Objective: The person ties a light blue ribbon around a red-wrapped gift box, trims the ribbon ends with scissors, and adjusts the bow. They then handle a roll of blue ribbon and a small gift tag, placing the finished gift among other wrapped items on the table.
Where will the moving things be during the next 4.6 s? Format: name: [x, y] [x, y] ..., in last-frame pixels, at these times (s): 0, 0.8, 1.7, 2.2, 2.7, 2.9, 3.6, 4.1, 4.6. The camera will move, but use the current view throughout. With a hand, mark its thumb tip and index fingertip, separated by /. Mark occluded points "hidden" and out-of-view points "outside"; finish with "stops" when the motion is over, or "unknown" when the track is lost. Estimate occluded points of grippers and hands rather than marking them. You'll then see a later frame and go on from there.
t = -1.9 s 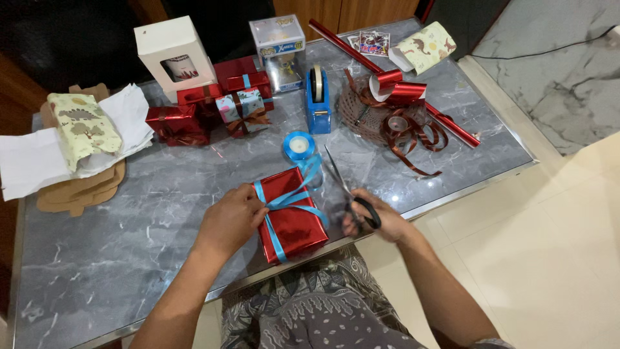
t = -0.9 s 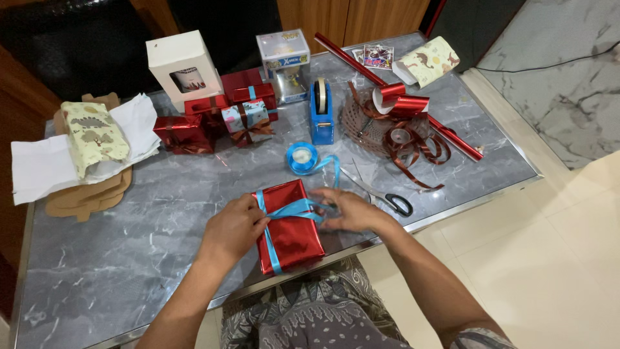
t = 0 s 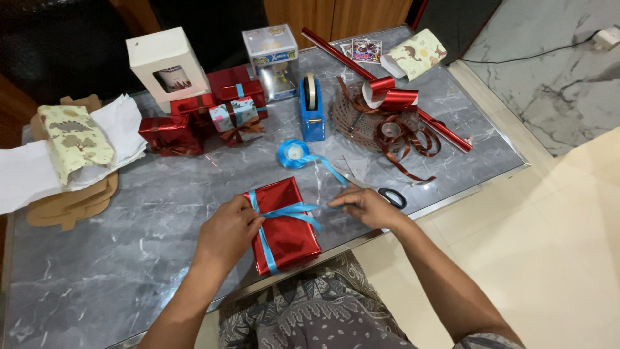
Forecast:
black-handled scissors: [376, 192] [375, 194] [416, 225] [347, 254] [338, 241] [337, 241] [336, 243] [353, 234] [354, 220]
right hand: [345, 212]/[330, 206] [381, 214]/[385, 192] [423, 258]/[406, 219] [368, 264]/[348, 267] [346, 250]/[335, 245] [343, 250]/[336, 248] [339, 253]/[335, 246] [353, 244]/[353, 234] [372, 229]/[358, 228]

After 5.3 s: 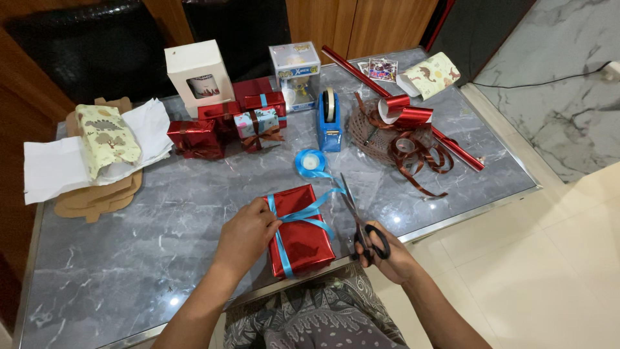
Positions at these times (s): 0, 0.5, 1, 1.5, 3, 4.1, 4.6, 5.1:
black-handled scissors: [360, 225] [348, 242] [359, 223] [363, 239] [369, 188] [405, 248] [360, 225] [363, 198]
right hand: [376, 232]/[365, 235] [360, 239]/[347, 247] [366, 231]/[357, 245] [372, 243]/[354, 249] [383, 203]/[359, 199] [413, 261]/[396, 254] [376, 222]/[352, 235] [377, 200]/[350, 208]

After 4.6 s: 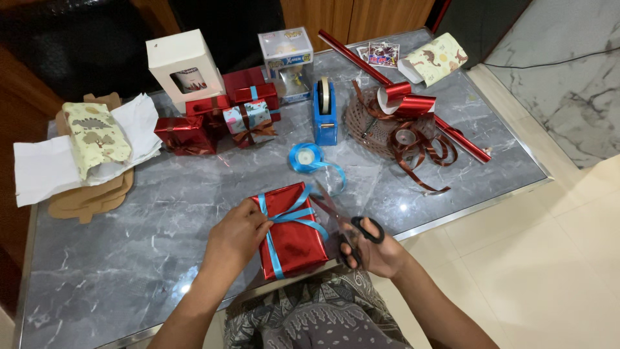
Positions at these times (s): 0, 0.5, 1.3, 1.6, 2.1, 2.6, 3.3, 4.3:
black-handled scissors: [346, 225] [347, 198] [363, 198] [366, 199] [382, 192] [370, 184] [341, 200] [341, 200]
light blue ribbon roll: [305, 157] [305, 157] [305, 157] [305, 157] [305, 157] [305, 157] [298, 156] [278, 150]
right hand: [369, 216]/[346, 230] [369, 194]/[342, 203] [389, 204]/[363, 201] [388, 204]/[370, 205] [389, 207]/[395, 189] [387, 198]/[391, 176] [312, 170]/[303, 161] [295, 211]/[299, 204]

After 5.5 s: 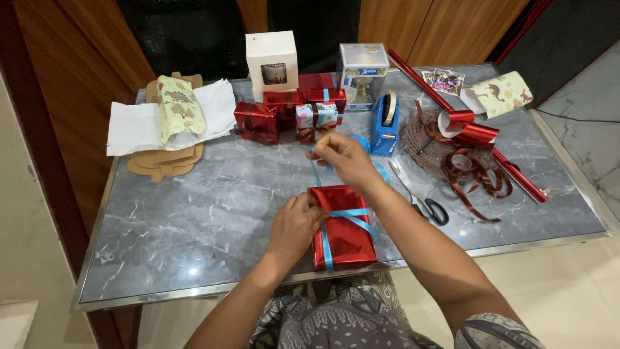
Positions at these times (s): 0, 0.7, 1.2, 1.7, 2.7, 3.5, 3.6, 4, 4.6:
left hand: [327, 218]/[321, 214] [325, 217]/[323, 216] [325, 219]/[324, 215] [326, 218]/[324, 214] [325, 217]/[324, 213] [328, 196]/[326, 193] [329, 195]/[327, 193] [326, 181]/[325, 179] [327, 152]/[334, 150]
right hand: [318, 148]/[318, 154] [344, 255]/[347, 250] [338, 259]/[343, 255] [349, 235]/[349, 235] [335, 229]/[337, 226] [333, 236]/[335, 231] [331, 238]/[334, 232] stops

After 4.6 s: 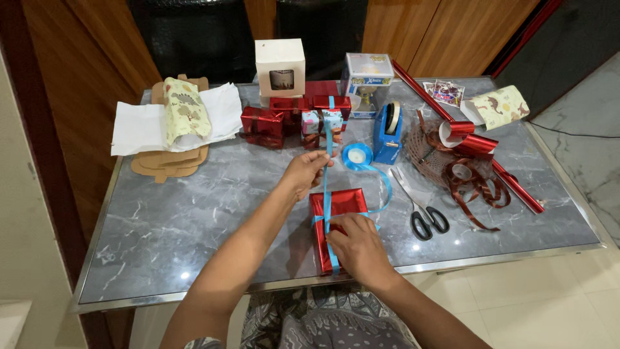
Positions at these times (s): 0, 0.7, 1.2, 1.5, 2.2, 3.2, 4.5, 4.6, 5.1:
left hand: [328, 157]/[335, 155] [328, 161]/[330, 160] [310, 228]/[315, 193] [311, 224]/[306, 216] [313, 224]/[317, 219] stops
right hand: [332, 243]/[331, 238] [329, 244]/[325, 235] [328, 246]/[321, 233] [329, 246]/[321, 233] [320, 250]/[323, 245] [362, 260]/[353, 246] [330, 256]/[325, 249] [334, 244]/[336, 241] [333, 252]/[336, 248]

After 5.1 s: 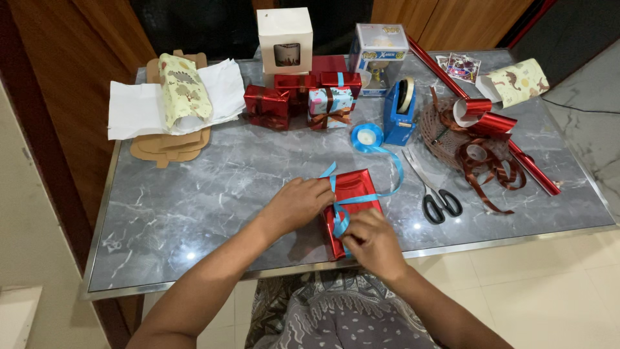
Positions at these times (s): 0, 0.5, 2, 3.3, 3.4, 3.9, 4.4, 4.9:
right hand: [345, 237]/[348, 234] [338, 231]/[340, 225] [338, 230]/[348, 223] [331, 242]/[337, 216] [331, 242]/[337, 215] [348, 229]/[344, 223] [343, 241]/[338, 219] [335, 245]/[337, 216]

